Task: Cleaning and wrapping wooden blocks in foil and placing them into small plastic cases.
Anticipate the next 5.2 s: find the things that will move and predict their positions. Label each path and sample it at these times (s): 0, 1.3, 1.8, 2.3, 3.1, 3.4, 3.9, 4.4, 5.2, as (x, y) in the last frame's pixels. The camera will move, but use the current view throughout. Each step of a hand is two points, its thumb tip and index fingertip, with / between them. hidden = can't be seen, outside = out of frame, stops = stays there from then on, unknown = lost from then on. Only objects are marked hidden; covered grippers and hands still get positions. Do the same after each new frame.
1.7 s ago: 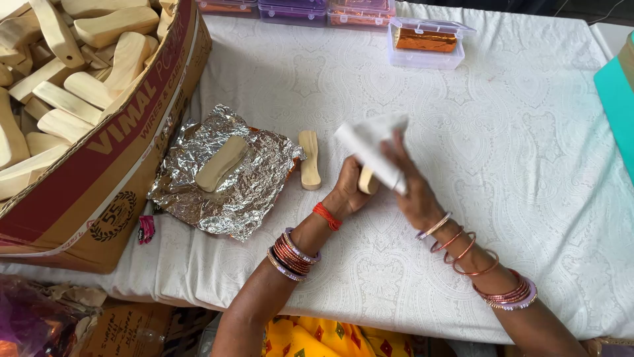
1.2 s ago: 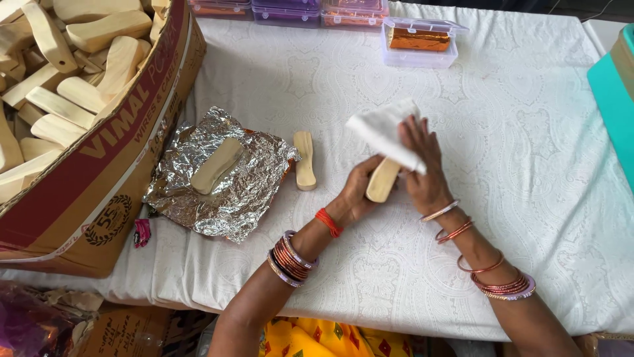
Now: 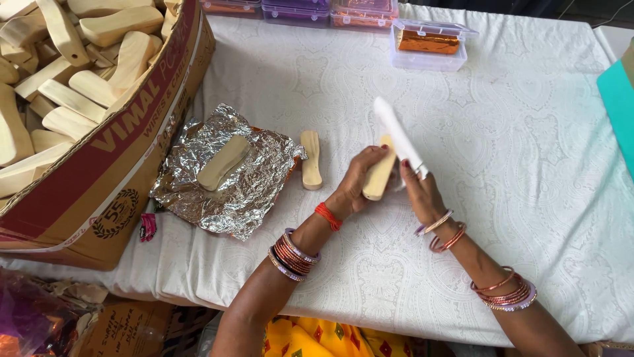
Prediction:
white cloth: (398, 137) (360, 156) (367, 152) (401, 131) (338, 177) (361, 153) (349, 166) (381, 141) (380, 143)
wooden block: (380, 167) (365, 186) (366, 183) (385, 173) (357, 131) (372, 183) (363, 132) (375, 172) (375, 175)
left hand: (386, 151)/(390, 155) (372, 153)/(391, 161) (368, 142)/(382, 145) (389, 156)/(402, 152) (365, 152)/(371, 145) (376, 157)/(388, 154) (354, 140)/(381, 144) (369, 149)/(385, 148) (370, 148)/(387, 156)
right hand: (407, 168)/(400, 173) (382, 173)/(379, 142) (384, 175)/(393, 140) (415, 160)/(414, 152) (359, 203)/(350, 174) (380, 177)/(373, 145) (373, 188)/(365, 161) (396, 165)/(395, 133) (395, 168)/(400, 132)

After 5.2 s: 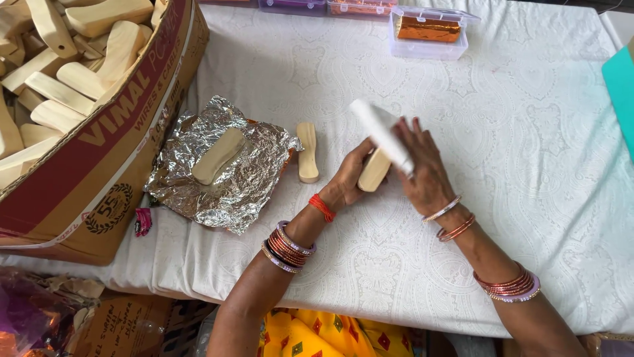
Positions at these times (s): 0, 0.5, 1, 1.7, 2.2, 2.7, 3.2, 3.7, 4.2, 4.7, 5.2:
white cloth: (381, 134) (388, 126) (342, 162) (361, 146) (385, 132) (412, 123) (346, 175) (426, 129) (352, 162) (356, 153) (396, 125)
wooden block: (376, 167) (378, 167) (352, 120) (364, 183) (378, 173) (383, 163) (371, 131) (381, 159) (361, 124) (356, 123) (387, 173)
left hand: (372, 139)/(389, 148) (382, 142)/(394, 145) (360, 136)/(376, 137) (383, 149)/(391, 156) (378, 153)/(392, 157) (384, 144)/(390, 146) (361, 149)/(364, 160) (388, 144)/(389, 150) (367, 140)/(382, 142) (344, 134)/(369, 135) (388, 152)/(405, 165)
right hand: (397, 159)/(403, 122) (403, 153)/(395, 125) (370, 187)/(364, 154) (384, 169)/(382, 141) (404, 155)/(406, 121) (421, 168)/(422, 162) (377, 193)/(358, 167) (440, 146)/(434, 168) (371, 192)/(358, 167) (382, 181)/(377, 149) (401, 156)/(408, 122)

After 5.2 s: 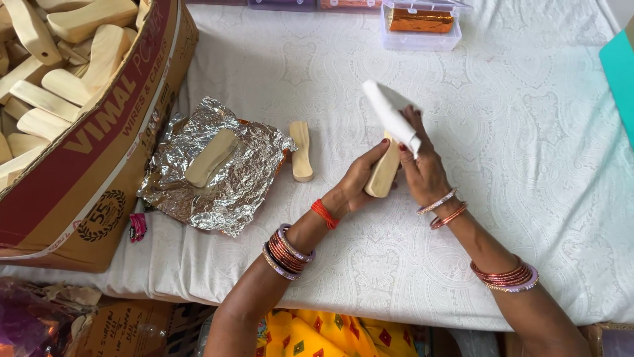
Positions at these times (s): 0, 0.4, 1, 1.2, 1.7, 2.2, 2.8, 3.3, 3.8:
white cloth: (391, 116) (338, 159) (365, 141) (340, 161) (409, 122) (353, 145) (332, 172) (397, 126) (337, 164)
wooden block: (384, 166) (340, 120) (365, 167) (342, 117) (382, 157) (361, 114) (345, 124) (381, 170) (366, 121)
left hand: (384, 144)/(403, 157) (356, 134)/(375, 136) (355, 132)/(376, 133) (327, 120)/(348, 121) (388, 137)/(397, 145) (350, 125)/(371, 128) (374, 142)/(387, 150) (387, 149)/(391, 165) (373, 146)/(385, 153)
right hand: (398, 148)/(404, 113) (368, 190)/(348, 163) (385, 167)/(387, 131) (361, 193)/(347, 164) (420, 152)/(411, 163) (373, 179)/(363, 149) (352, 204)/(337, 174) (413, 144)/(404, 139) (360, 191)/(342, 171)

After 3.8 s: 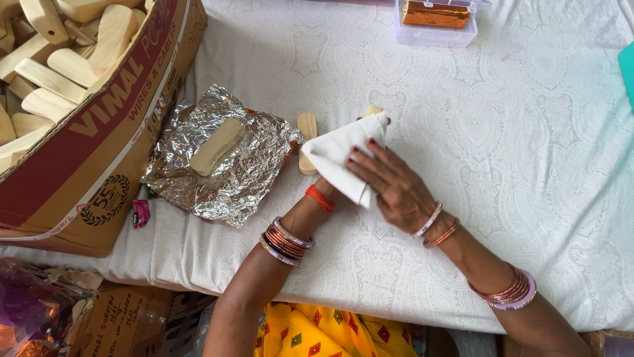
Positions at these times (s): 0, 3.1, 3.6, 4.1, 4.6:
white cloth: (343, 156) hidden hidden (546, 128) (546, 128)
wooden block: (373, 113) (375, 150) stops
smooth silver and orange foil sheet: hidden outside outside (281, 110) (407, 139)
left hand: (380, 138)/(392, 146) outside unknown

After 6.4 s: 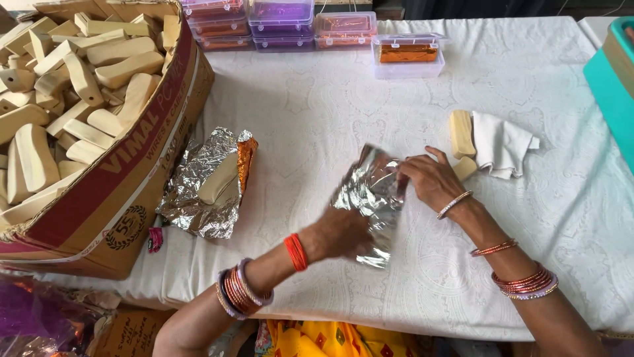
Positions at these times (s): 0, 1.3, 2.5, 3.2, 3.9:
wooden block: (463, 169) (463, 169) (441, 186) (364, 176) (373, 183)
smooth silver and orange foil sheet: (371, 203) (371, 210) (373, 211) (375, 217) (387, 219)
left hand: (364, 246)/(358, 242) (364, 178)/(372, 163) (369, 187)/(367, 171) (369, 192)/(370, 167) (366, 200)/(370, 164)
right hand: (415, 172)/(399, 176) (371, 218)/(376, 177) (465, 195)/(437, 175) (376, 187)/(368, 163) (390, 198)/(386, 174)

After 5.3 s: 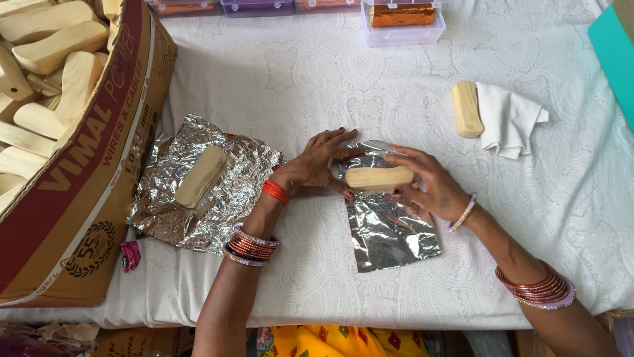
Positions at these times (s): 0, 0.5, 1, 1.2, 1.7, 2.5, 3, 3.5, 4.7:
wooden block: (379, 178) (373, 191) stops
wooden block: (467, 109) (467, 108) (442, 133) (439, 136) (438, 147) (373, 175) (375, 176) stops
left hand: (344, 204)/(363, 154) (344, 204)/(363, 155) (345, 204)/(362, 155) (345, 203)/(362, 154) (352, 201)/(359, 156) (349, 152)/(354, 142) (347, 150)/(354, 147) (351, 149)/(352, 141) (347, 154)/(347, 150)
right hand: (397, 190)/(390, 160) (456, 132)/(476, 103) (435, 127)/(448, 108) (431, 136)/(441, 115) (424, 150)/(457, 128) (385, 187)/(374, 162) (390, 194)/(374, 161) (393, 191)/(377, 161) (396, 199)/(382, 165)

